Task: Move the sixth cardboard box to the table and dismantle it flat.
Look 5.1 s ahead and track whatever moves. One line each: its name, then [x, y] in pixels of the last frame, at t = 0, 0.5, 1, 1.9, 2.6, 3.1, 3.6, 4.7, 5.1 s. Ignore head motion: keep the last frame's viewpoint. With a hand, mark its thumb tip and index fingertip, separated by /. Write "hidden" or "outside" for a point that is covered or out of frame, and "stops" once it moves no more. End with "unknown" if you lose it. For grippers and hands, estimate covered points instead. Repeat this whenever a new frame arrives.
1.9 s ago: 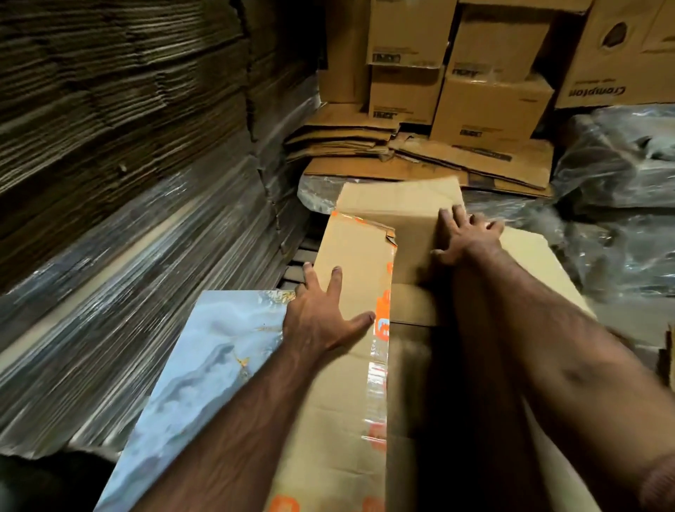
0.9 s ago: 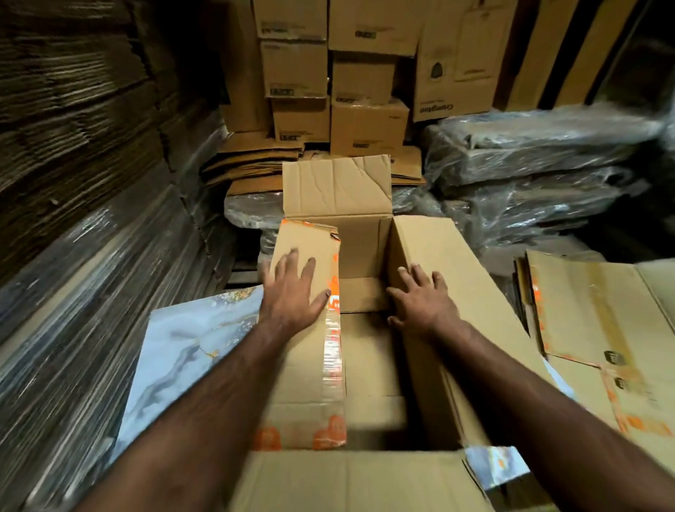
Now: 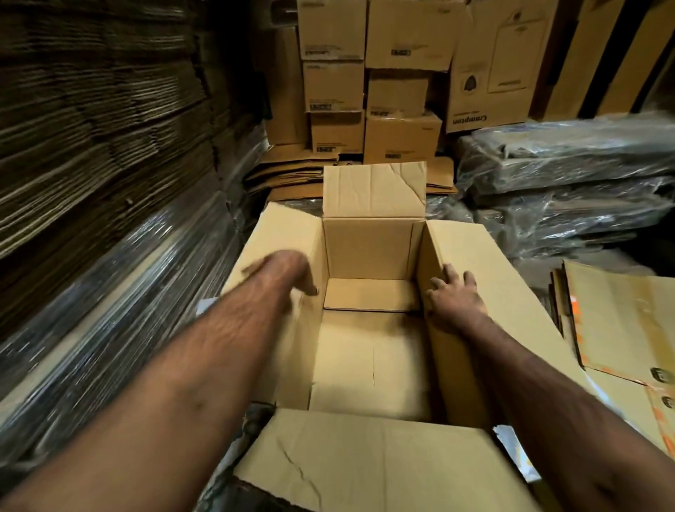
brown Mi cardboard box with orange tape: [374, 327] [375, 333] [405, 255] [458, 258] [386, 253] [370, 280] [361, 278] [353, 342] [359, 380]
left hand: [313, 293]/[284, 278] [311, 314]/[303, 322] [323, 258]/[319, 240] [331, 258]/[323, 219] [303, 235]/[281, 215] [275, 261]/[246, 277] [278, 286]/[298, 310] [326, 411]/[335, 411] [305, 465]/[312, 467]
right hand: [430, 308]/[428, 296] [427, 302]/[427, 282] [390, 334]/[394, 290] [411, 233]/[418, 194] [380, 209]/[367, 184] [349, 169]/[370, 118] [345, 191]/[361, 167] [392, 400]/[371, 365] [384, 479]/[368, 413]

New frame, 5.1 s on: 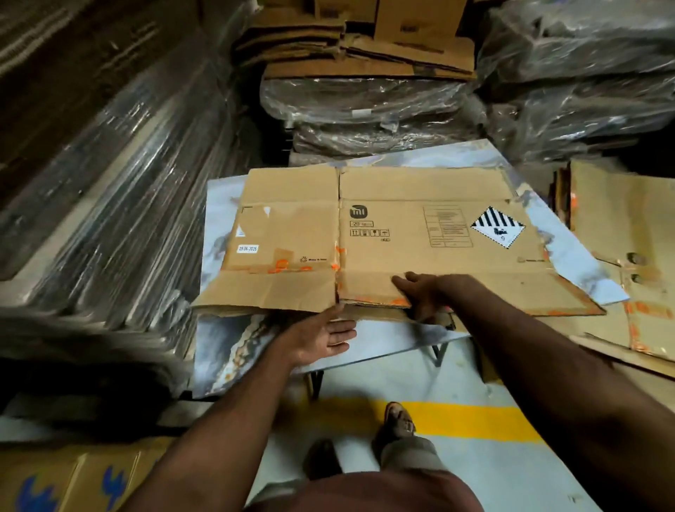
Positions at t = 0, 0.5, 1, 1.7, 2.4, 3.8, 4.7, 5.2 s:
brown Mi cardboard box with orange tape: [392, 241] [394, 244] [403, 228] [388, 216] [389, 207] [549, 128] outside outside
left hand: [350, 303]/[349, 311] [298, 302]/[301, 303] [258, 288]/[250, 305] [290, 309]/[289, 318] [334, 271]/[330, 271] [496, 166]/[498, 157] [672, 250]/[671, 252] [646, 262]/[625, 263]
right hand: [410, 320]/[394, 274] [341, 304]/[335, 272] [357, 278]/[363, 264] [379, 278]/[370, 254] [342, 316]/[359, 270] [662, 206]/[654, 173] outside outside

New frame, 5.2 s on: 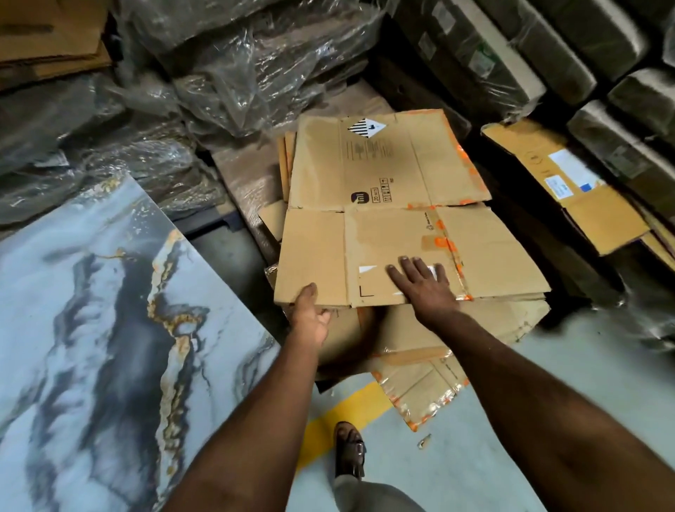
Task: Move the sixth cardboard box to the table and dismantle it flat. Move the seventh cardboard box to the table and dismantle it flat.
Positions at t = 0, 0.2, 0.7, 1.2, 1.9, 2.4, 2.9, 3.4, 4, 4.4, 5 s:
brown Mi cardboard box with orange tape: [392, 216] [398, 218] [398, 238] [317, 303] stops
left hand: [321, 287]/[313, 287] [310, 300]/[293, 294] [337, 353]/[321, 345] [290, 360]/[286, 333] outside unknown
right hand: [425, 294]/[392, 261] [435, 306]/[401, 271] [411, 370]/[402, 331] [327, 347]/[323, 322] outside unknown

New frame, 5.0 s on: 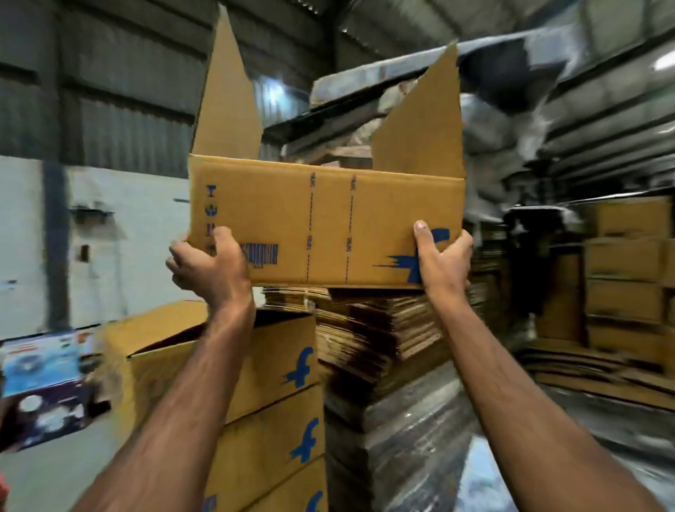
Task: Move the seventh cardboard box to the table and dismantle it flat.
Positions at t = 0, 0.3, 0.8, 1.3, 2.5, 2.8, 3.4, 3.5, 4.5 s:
yellow Flipkart cardboard box: [329, 216] [452, 230] [642, 342] outside outside outside outside outside outside
left hand: [217, 228]/[201, 240] [329, 246]/[311, 247] [500, 346]/[479, 338] [561, 438]/[545, 437] [592, 455]/[574, 449] [622, 497]/[600, 471] outside outside outside
right hand: [421, 220]/[453, 228] [582, 224]/[631, 242] outside outside outside outside outside outside outside

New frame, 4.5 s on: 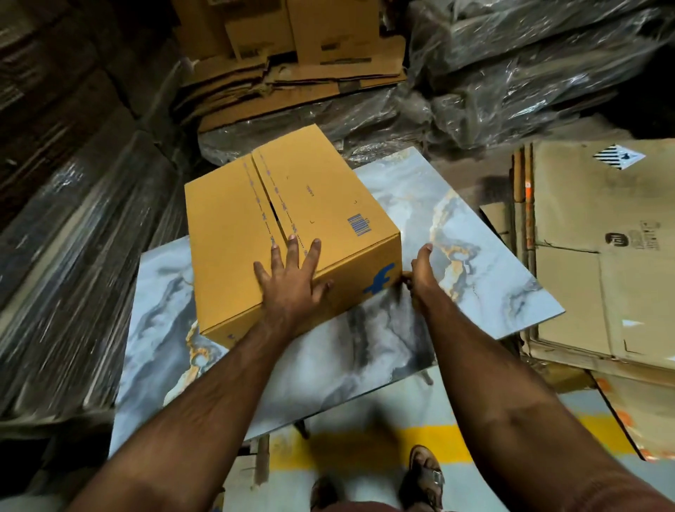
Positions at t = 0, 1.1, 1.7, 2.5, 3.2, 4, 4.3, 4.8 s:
yellow Flipkart cardboard box: [290, 232] [232, 238] [232, 249] [244, 233] [248, 230] [224, 241] [217, 247] [195, 268]
left hand: [330, 278]/[314, 237] [238, 309]/[264, 304] [226, 312]/[252, 328] [254, 235]/[212, 225] [199, 208]/[177, 217] [184, 204]/[167, 210] [182, 200]/[163, 205] [189, 273]/[201, 280]
right hand: [428, 244]/[411, 263] [183, 273]/[197, 250] [253, 245]/[250, 254] [252, 182]/[244, 183] [234, 225]/[247, 228] [190, 212]/[206, 212] [161, 237]/[182, 232] [146, 308]/[165, 300]

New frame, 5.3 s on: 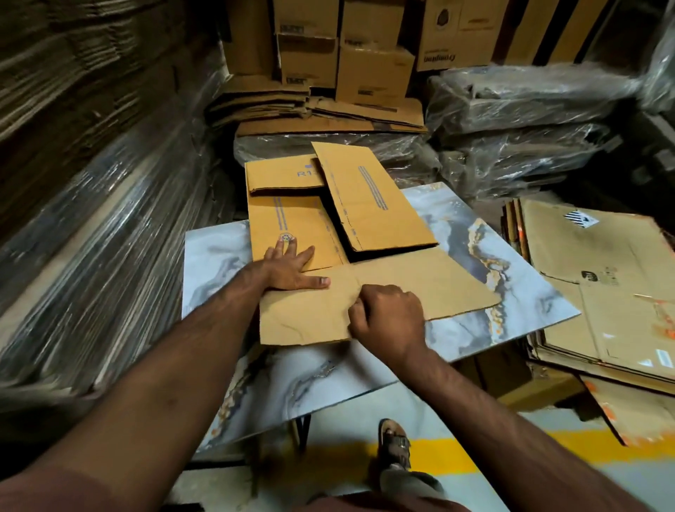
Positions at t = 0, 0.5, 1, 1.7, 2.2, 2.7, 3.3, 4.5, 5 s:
yellow Flipkart cardboard box: [348, 248] [342, 256] [347, 251] [363, 230] [364, 232] [382, 240] [366, 213] [380, 214] [384, 206]
left hand: [331, 283]/[312, 246] [330, 298]/[311, 254] [329, 278]/[314, 255] [314, 232]/[276, 216] [318, 238]/[275, 212] [326, 222]/[297, 223] [315, 208]/[283, 194] [305, 195]/[299, 205] [331, 146]/[303, 169]
right hand: [359, 300]/[368, 312] [361, 314]/[365, 315] [303, 222]/[306, 219] [385, 189]/[395, 155] [394, 198]/[401, 164] [361, 216]/[364, 208] [331, 157]/[334, 124] [365, 200]/[356, 218] [346, 160]/[310, 198]

